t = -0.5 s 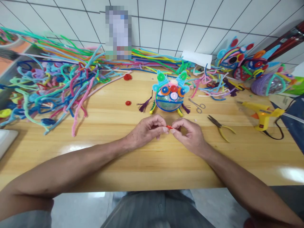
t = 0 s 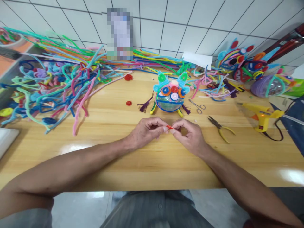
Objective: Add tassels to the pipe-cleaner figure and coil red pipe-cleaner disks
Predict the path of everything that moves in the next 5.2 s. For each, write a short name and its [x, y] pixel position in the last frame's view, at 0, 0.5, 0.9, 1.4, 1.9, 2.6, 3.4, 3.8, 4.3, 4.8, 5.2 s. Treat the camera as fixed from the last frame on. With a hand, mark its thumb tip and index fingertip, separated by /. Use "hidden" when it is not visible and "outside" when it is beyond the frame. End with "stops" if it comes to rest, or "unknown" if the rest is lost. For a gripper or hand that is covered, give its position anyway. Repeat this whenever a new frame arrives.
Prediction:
right hand: [172, 129]/[173, 131] [171, 129]/[172, 131] [171, 129]/[172, 123] [171, 128]/[171, 127] [171, 128]/[170, 128] [171, 128]/[170, 129] [171, 128]/[170, 129] [171, 129]/[170, 129] [170, 128]/[171, 128] [170, 129]/[171, 128] [169, 130]/[169, 131]

